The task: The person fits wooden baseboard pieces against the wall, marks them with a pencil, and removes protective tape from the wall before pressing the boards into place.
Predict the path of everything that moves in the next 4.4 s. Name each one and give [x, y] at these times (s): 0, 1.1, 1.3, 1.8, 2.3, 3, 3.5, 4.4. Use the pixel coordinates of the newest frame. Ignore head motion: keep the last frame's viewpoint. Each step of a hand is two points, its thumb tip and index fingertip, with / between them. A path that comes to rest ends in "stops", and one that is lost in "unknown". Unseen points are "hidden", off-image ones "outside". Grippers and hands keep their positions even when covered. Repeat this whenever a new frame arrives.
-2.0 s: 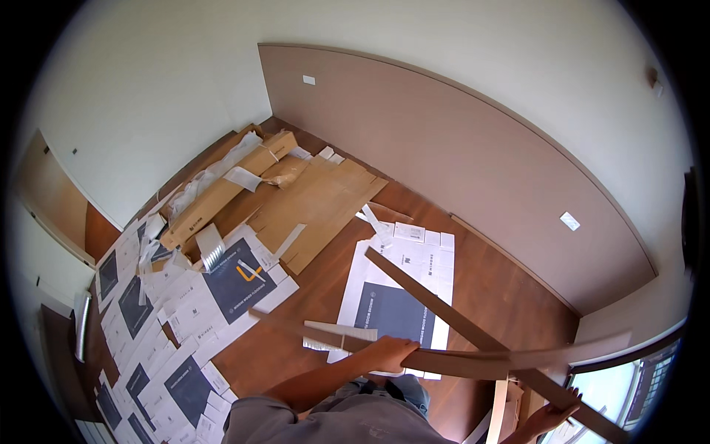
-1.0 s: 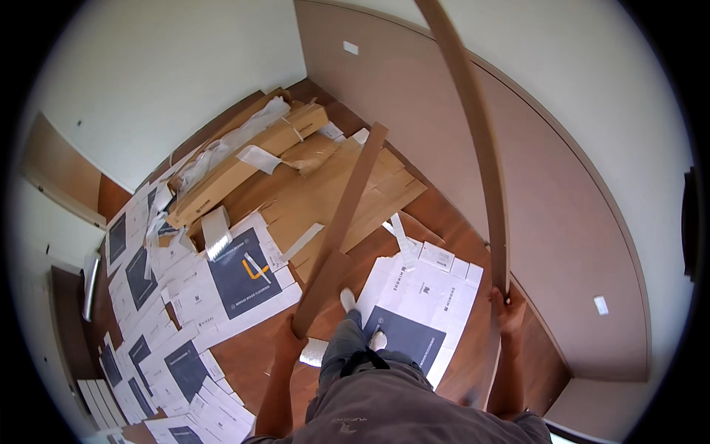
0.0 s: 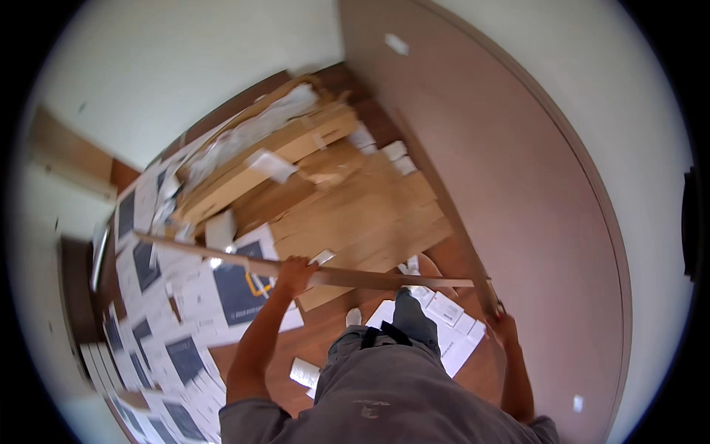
long wooden baseboard: [479, 277] [443, 271] [442, 259] [419, 223] [437, 211] [426, 192] [442, 201] [435, 187]
medium-length wooden baseboard: [291, 270] [371, 167] [371, 144] [383, 145] [406, 187] [386, 182] [393, 182] [392, 181]
short wooden baseboard: [322, 276] [371, 170] [371, 147] [390, 157] [400, 188] [400, 194] stops
red pencil: hidden [468, 263] [466, 253] [462, 250] [450, 210] hidden hidden [459, 235]
left hand: [310, 275]/[315, 266] [357, 148]/[368, 147] [362, 134]/[375, 134] [386, 149]/[391, 150] [387, 164]/[394, 165] [377, 177]/[385, 178] [394, 190]/[400, 191] [392, 191]/[401, 191]
right hand: [487, 317]/[492, 323] [469, 267]/[472, 270] [465, 255]/[468, 259] [460, 250]/[465, 253] [448, 215]/[450, 215] [439, 198]/[441, 202] [464, 247]/[468, 249] [456, 236]/[460, 235]

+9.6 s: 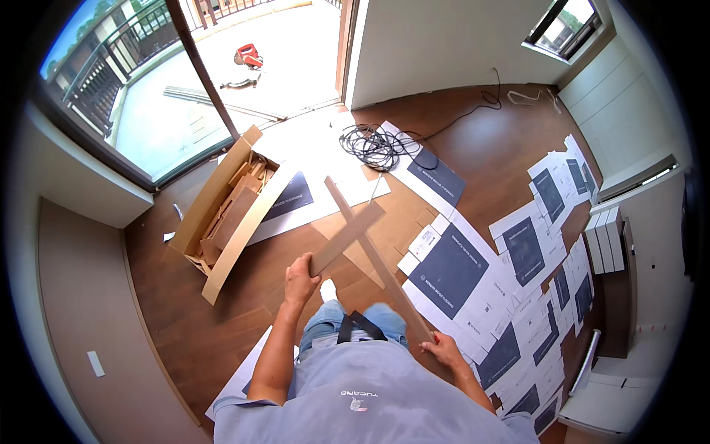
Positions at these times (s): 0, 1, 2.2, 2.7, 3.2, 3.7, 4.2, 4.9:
medium-length wooden baseboard: [405, 304] [427, 184] [505, 144] [536, 128] [545, 136] [553, 121] [558, 116] [571, 109]
short wooden baseboard: [324, 255] [317, 176] [469, 126] [516, 110] [521, 94] [533, 79] [545, 77] [551, 78]
red pencil: hidden hidden hidden hidden [545, 137] [553, 125] [558, 116] [571, 110]
left hand: [318, 274]/[311, 257] [323, 187]/[312, 181] [467, 126]/[458, 126] [515, 109]/[513, 110] [521, 94]/[519, 94] [532, 78]/[530, 78] [544, 76]/[543, 76] [550, 78]/[549, 77]
right hand: [425, 344]/[426, 343] [425, 185]/[427, 190] [496, 138]/[501, 144] [535, 123]/[536, 134] [545, 134]/[544, 141] [551, 117]/[552, 125] [556, 112]/[557, 118] [570, 106]/[571, 111]

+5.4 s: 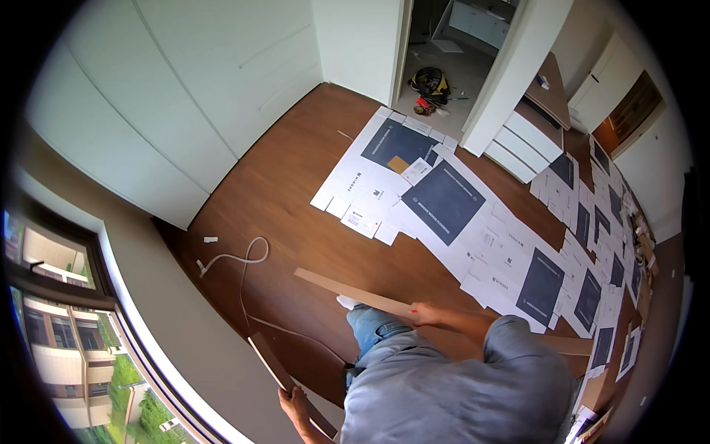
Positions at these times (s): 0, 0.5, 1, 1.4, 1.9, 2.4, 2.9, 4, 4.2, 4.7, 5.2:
medium-length wooden baseboard: [417, 313] [326, 249] [267, 231] [241, 213] [257, 204] [269, 218] [264, 221] [221, 232] stops
short wooden baseboard: [286, 383] [240, 340] [178, 266] [168, 244] [179, 236] [185, 240] [182, 238] stops
red pencil: [414, 312] [328, 250] [276, 228] [247, 208] [270, 182] [280, 190] [275, 192] [211, 222] [211, 224] [188, 231] [188, 231]
left hand: [296, 388]/[293, 387] [244, 345]/[243, 346] [180, 268]/[179, 266] [168, 242]/[170, 240] [180, 234]/[182, 233] [186, 239]/[187, 239] [183, 237]/[182, 238] [181, 236]/[181, 234] [181, 236]/[181, 234] [181, 235]/[175, 229] [181, 236]/[178, 228]
right hand: [413, 325]/[412, 311] [326, 261]/[330, 244] [269, 233]/[282, 228] [241, 214]/[251, 208] [270, 188]/[272, 183] [283, 195]/[282, 190] [277, 195]/[277, 191] [211, 222]/[210, 223] [211, 224]/[210, 225] [188, 232]/[182, 228] [188, 235]/[182, 229]

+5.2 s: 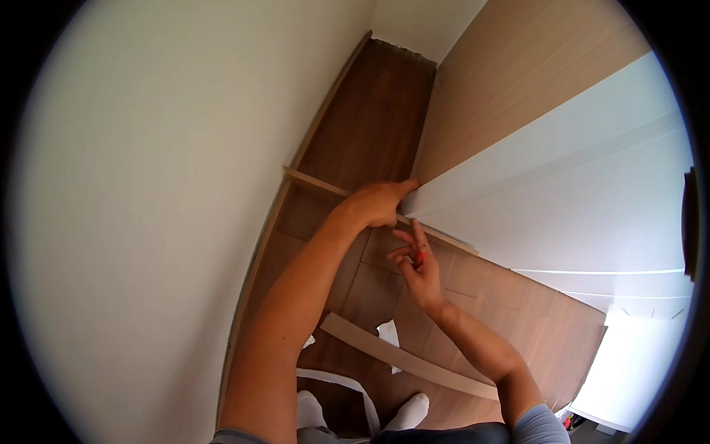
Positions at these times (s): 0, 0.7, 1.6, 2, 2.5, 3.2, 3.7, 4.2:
medium-length wooden baseboard: [430, 372] [430, 372] [430, 372] [430, 372] [430, 372] [430, 372] [430, 372] [447, 377]
red pencil: [419, 258] [430, 251] [429, 245] [430, 263] [437, 258] [424, 246] [426, 252] hidden
right hand: [403, 260]/[417, 220] [418, 246]/[411, 225] [418, 238]/[421, 232] [418, 270]/[418, 255] [426, 243]/[423, 240] [416, 230]/[418, 230] [417, 242]/[416, 242] [441, 392]/[452, 375]

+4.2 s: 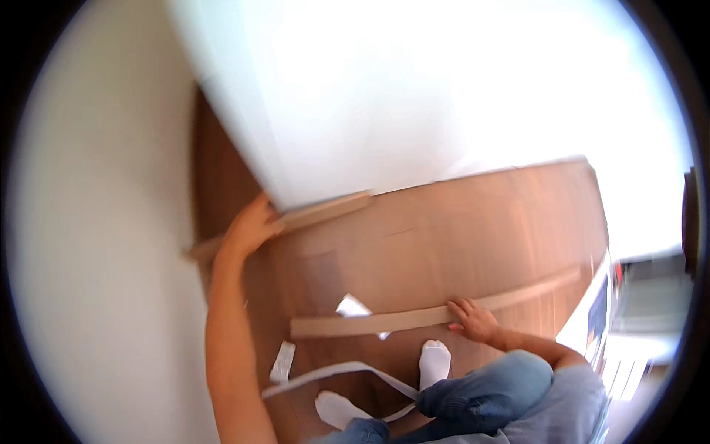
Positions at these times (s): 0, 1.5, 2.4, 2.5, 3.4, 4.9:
short wooden baseboard: [282, 223] hidden [616, 414] [615, 414] hidden hidden

